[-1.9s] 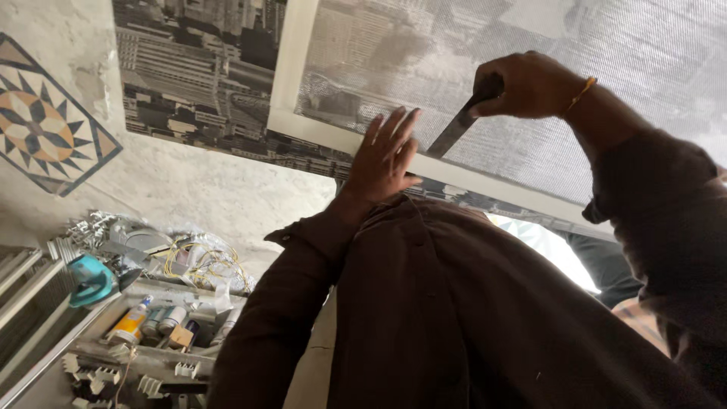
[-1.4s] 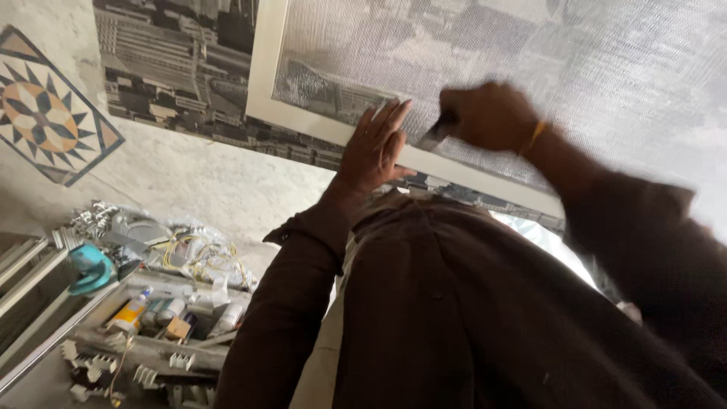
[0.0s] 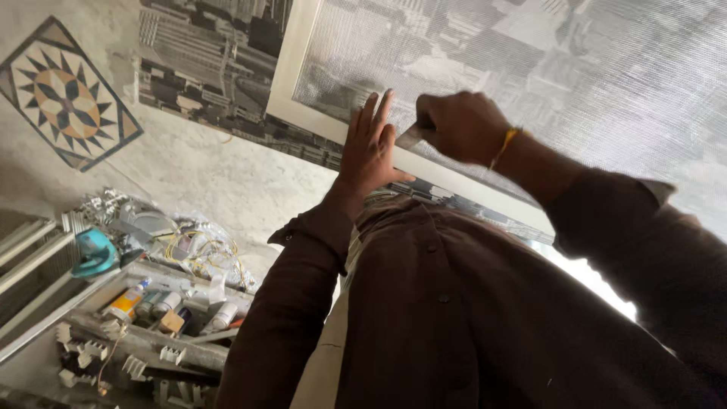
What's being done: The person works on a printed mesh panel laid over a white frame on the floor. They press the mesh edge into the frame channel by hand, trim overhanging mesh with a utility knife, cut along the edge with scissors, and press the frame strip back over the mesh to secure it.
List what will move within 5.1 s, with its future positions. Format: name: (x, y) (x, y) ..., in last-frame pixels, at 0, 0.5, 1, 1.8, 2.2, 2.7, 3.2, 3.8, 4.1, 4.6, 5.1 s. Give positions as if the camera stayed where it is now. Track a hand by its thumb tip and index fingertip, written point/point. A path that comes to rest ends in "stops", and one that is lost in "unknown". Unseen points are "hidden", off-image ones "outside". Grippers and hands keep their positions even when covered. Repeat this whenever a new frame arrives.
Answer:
flat metal blade tool with dark handle: (416, 131) (516, 148) (504, 167) (486, 158) (472, 139) (554, 169) (556, 172) (536, 151) (535, 184) (521, 166) (597, 178)
left hand: (414, 177)/(389, 140) (463, 201)/(456, 171) (464, 201)/(453, 174) (458, 198)/(441, 164) (452, 195)/(430, 158) (478, 214)/(476, 181) (499, 201)/(498, 186) (518, 213)/(479, 181) (520, 213)/(481, 181) (517, 211)/(485, 154) (559, 239)/(550, 200)
right hand: (418, 132)/(431, 118) (526, 149)/(537, 136) (504, 165)/(515, 158) (489, 158)/(501, 150) (478, 142)/(485, 132) (560, 169)/(569, 156) (563, 175)/(568, 163) (550, 149)/(556, 138) (539, 178)/(546, 171) (527, 168)/(533, 154) (609, 175)/(616, 165)

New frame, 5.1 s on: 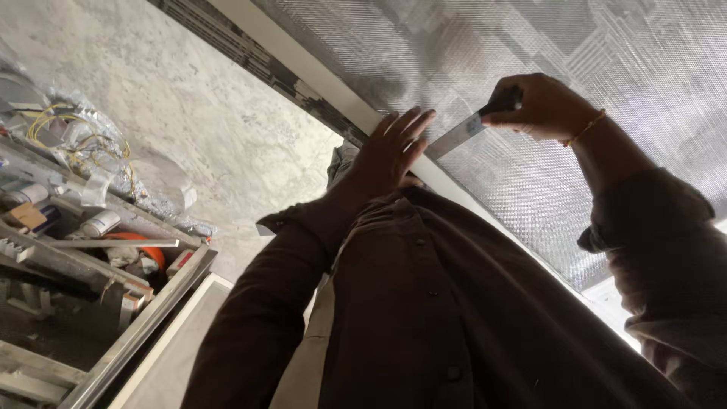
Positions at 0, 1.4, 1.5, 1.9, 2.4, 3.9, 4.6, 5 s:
flat metal blade tool with dark handle: (473, 125) (454, 123) (451, 109) (440, 123) (510, 169) (478, 136) (532, 178) (538, 181)
left hand: (423, 185)/(422, 138) (422, 177)/(405, 128) (422, 178)/(408, 113) (419, 180)/(416, 104) (452, 215)/(456, 178) (449, 192)/(424, 151) (489, 230)/(472, 186) (490, 232)/(475, 188)
right hand: (483, 121)/(494, 115) (461, 127)/(470, 119) (461, 110)/(470, 103) (449, 130)/(460, 120) (526, 172)/(530, 166) (493, 135)/(499, 127) (543, 178)/(547, 170) (550, 182)/(552, 177)

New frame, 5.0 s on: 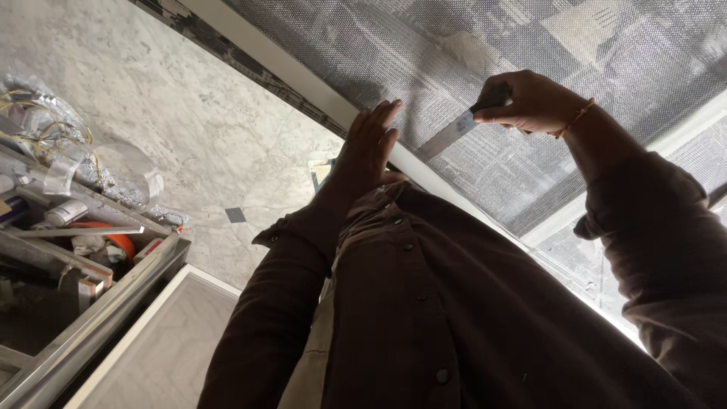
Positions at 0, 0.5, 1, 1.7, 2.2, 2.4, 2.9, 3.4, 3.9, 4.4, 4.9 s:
flat metal blade tool with dark handle: (465, 123) (433, 165) (443, 120) (434, 99) (440, 124) (443, 139) (473, 128) (451, 148) (484, 167) (491, 173) (475, 206)
left hand: (407, 181)/(394, 134) (412, 182)/(395, 135) (407, 176)/(390, 133) (412, 168)/(381, 125) (408, 170)/(382, 128) (404, 171)/(378, 129) (445, 150)/(458, 119) (436, 133)/(433, 140) (490, 158)/(478, 159) (500, 168)/(488, 162) (478, 208)/(461, 199)
right hand: (475, 122)/(482, 119) (447, 157)/(456, 157) (451, 119)/(460, 113) (446, 99)/(454, 93) (441, 128)/(450, 115) (457, 138)/(463, 131) (458, 168)/(485, 145) (480, 248)/(509, 268) (481, 232)/(505, 258) (487, 232)/(507, 262) (490, 232)/(511, 263)

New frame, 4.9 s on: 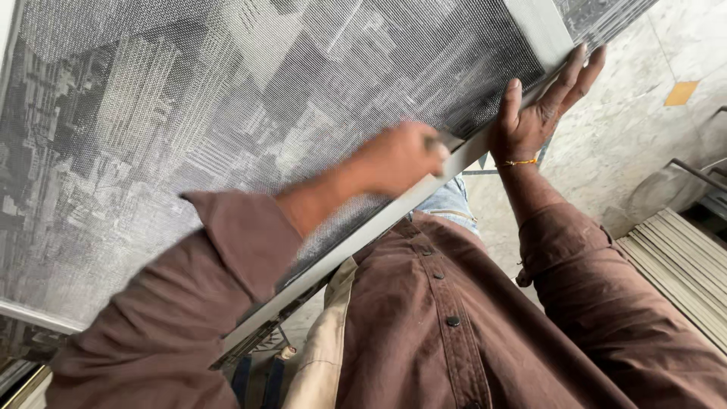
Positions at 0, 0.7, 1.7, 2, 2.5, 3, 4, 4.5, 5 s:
flat metal blade tool with dark handle: (443, 142) (447, 168) (395, 182) (374, 187) (368, 211) (356, 225) (441, 93) (472, 130) (453, 159)
left hand: (441, 149)/(433, 152) (454, 167)/(444, 158) (399, 193)/(396, 184) (375, 198)/(373, 198) (365, 226)/(369, 215) (357, 232)/(359, 219) (439, 81)/(430, 98) (482, 132)/(467, 124) (464, 166)/(453, 154)
right hand: (512, 83)/(581, 53) (514, 79)/(585, 51) (517, 80)/(579, 52) (517, 85)/(579, 54) (517, 82)/(574, 57) (512, 87)/(572, 58) (534, 59)/(571, 32) (523, 68)/(568, 38) (526, 61)/(568, 36)

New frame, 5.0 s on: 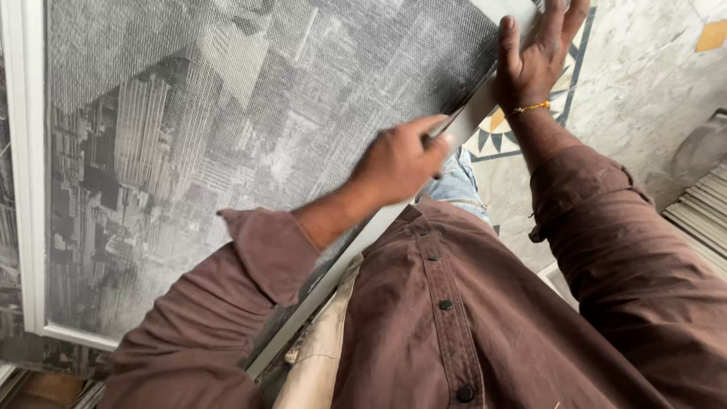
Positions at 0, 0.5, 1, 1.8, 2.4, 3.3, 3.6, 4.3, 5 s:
flat metal blade tool with dark handle: (440, 128) (413, 135) (437, 52) (479, 88) (441, 84) (380, 313) (367, 334) (295, 347) (278, 330)
left hand: (449, 133)/(441, 124) (420, 137)/(416, 127) (428, 51)/(424, 67) (480, 92)/(476, 78) (444, 89)/(433, 110) (385, 334)/(378, 310) (387, 340)/(370, 328) (327, 342)/(294, 350) (313, 338)/(294, 332)
right hand: (506, 19)/outside (508, 19)/outside (538, 11)/outside (511, 20)/outside (510, 3)/outside (465, 89)/(476, 37) (383, 267)/(336, 253) (308, 346)/(304, 330) (274, 332)/(281, 320)

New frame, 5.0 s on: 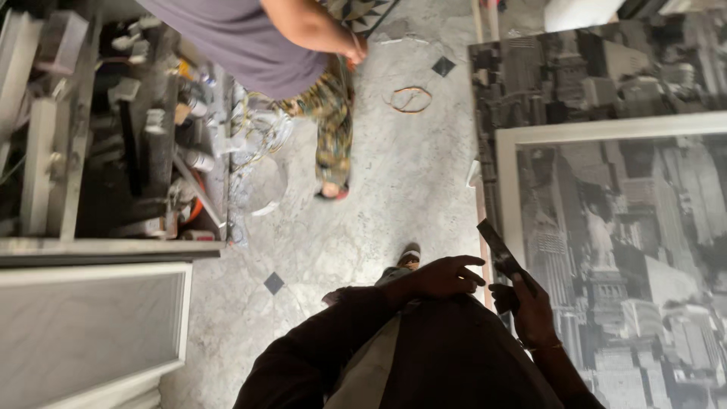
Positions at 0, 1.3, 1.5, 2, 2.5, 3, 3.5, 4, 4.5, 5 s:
flat metal blade tool with dark handle: (505, 261) (523, 206) (522, 204) (526, 202) (516, 201) (543, 186) (545, 183) (539, 160) (545, 187) (540, 177)
left hand: (473, 287)/(484, 259) (553, 167)/(588, 156) (551, 167)/(588, 156) (552, 165)/(587, 156) (553, 162)/(587, 155) (553, 165)/(588, 155) (554, 170)/(591, 159) stops
right hand: (519, 276)/(505, 267) (534, 214)/(527, 215) (533, 211)/(525, 212) (537, 210)/(528, 211) (514, 207)/(510, 206) (551, 192)/(549, 195) (555, 188)/(552, 193) (542, 161)/(541, 168) (556, 193)/(552, 196) (551, 178)/(549, 186)

